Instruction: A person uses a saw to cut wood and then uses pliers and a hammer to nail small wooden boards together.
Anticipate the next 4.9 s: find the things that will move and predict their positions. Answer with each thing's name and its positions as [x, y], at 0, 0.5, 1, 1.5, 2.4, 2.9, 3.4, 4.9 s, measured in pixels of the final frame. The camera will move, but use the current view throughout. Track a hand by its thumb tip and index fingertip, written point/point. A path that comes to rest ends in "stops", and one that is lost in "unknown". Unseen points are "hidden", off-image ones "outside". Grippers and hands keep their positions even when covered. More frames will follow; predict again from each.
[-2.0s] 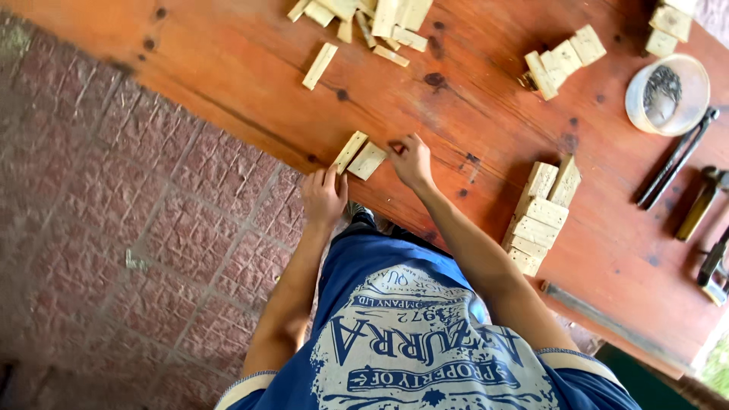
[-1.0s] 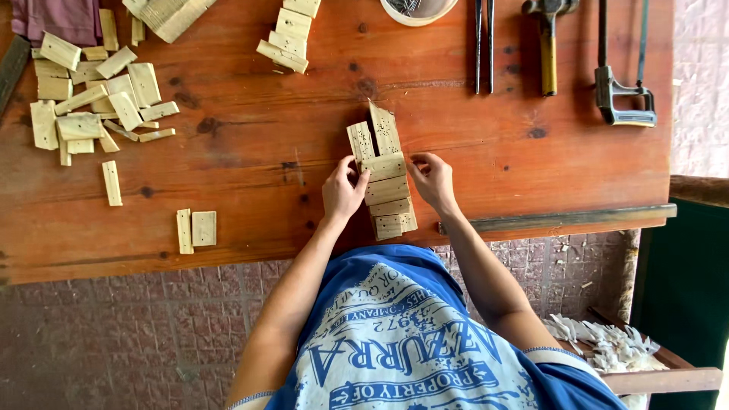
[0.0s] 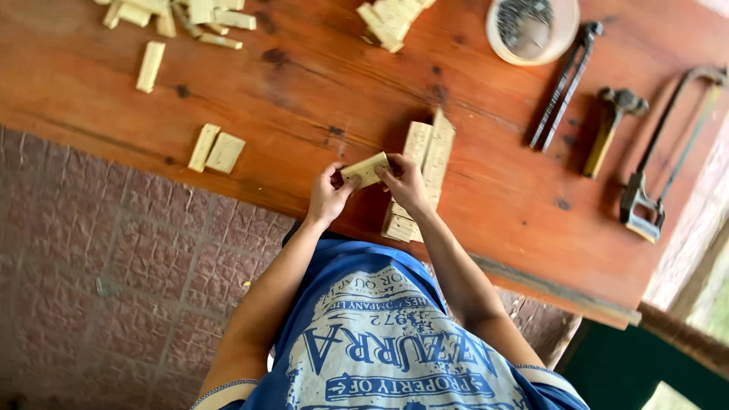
wide wooden board with nail holes: [366, 171] [222, 171] [174, 152] [182, 144] [182, 144] [182, 144] [182, 144] hidden
wide wooden board with nail holes: [400, 208] [400, 208] [400, 208] [400, 208] [419, 197] [418, 194] [366, 187] [179, 142]
left hand: [358, 177]/[351, 166] [212, 185]/[205, 180] [163, 166]/[155, 165] [169, 160]/[166, 160] [402, 193]/[395, 181] [407, 196]/[400, 184] [351, 197]/[345, 185] [148, 149]/[139, 164]
right hand: [377, 169]/[379, 159] [234, 159]/[238, 150] [175, 141]/[180, 131] [211, 145]/[213, 139] [439, 203]/[451, 195] [441, 206]/[446, 196] [381, 190]/[389, 178] [184, 133]/[188, 128]

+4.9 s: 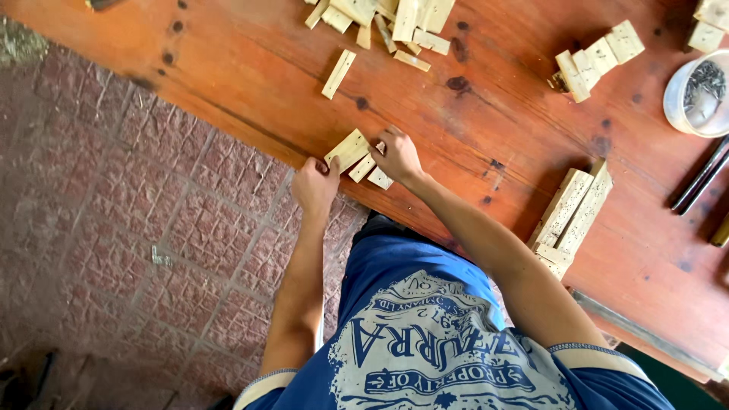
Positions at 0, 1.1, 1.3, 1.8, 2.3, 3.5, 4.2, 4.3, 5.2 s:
narrow wooden slat: [551, 254] [551, 254] [558, 256] [556, 252] [551, 233] [365, 167] [374, 165] stops
left hand: [337, 160]/[324, 172] [594, 267]/[555, 252] [594, 267]/[556, 250] [573, 255]/[552, 248] [553, 238]/[537, 231] [356, 184]/[349, 190] [442, 208]/[432, 210] [467, 219]/[457, 220] [552, 274]/[538, 264]
right hand: [370, 148]/[374, 144] [599, 274]/[602, 269] [584, 270]/[590, 263] [583, 265]/[583, 261] [577, 251]/[585, 243] [378, 159]/[379, 149] [497, 223]/[498, 219] [524, 236]/[525, 232] [562, 285]/[566, 278]

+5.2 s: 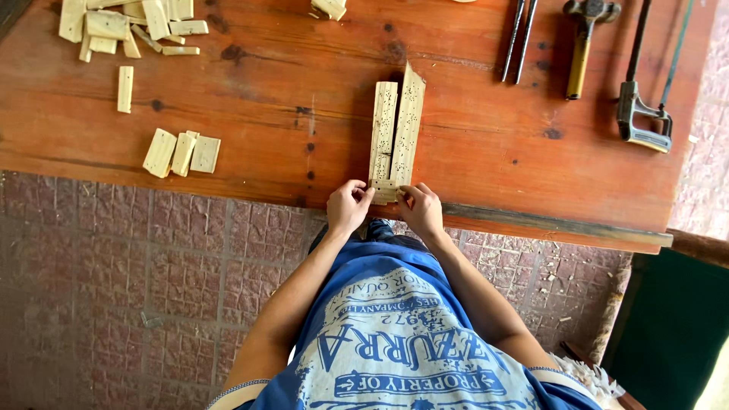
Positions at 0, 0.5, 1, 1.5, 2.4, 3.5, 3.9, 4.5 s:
short wooden piece: [385, 191] [372, 184] [292, 176] [203, 173] [200, 158] stops
pair of long hole-riddled wooden blocks: [395, 136] [395, 136] [395, 136] [395, 136] [395, 136] [388, 142] [388, 116] [397, 33]
left hand: [372, 190]/[363, 186] [364, 186]/[359, 184] [278, 184]/[280, 186] [185, 183]/[193, 185] [180, 168]/[188, 176] [375, 153]/[363, 138] [377, 119]/[364, 106] [395, 18]/[373, 23]
right hand: [399, 197]/[400, 190] [383, 189]/[382, 173] [297, 176]/[297, 164] [202, 165]/[199, 157] [216, 160]/[218, 155] [399, 167]/[411, 142] [394, 144]/[409, 119] [404, 58]/[417, 33]

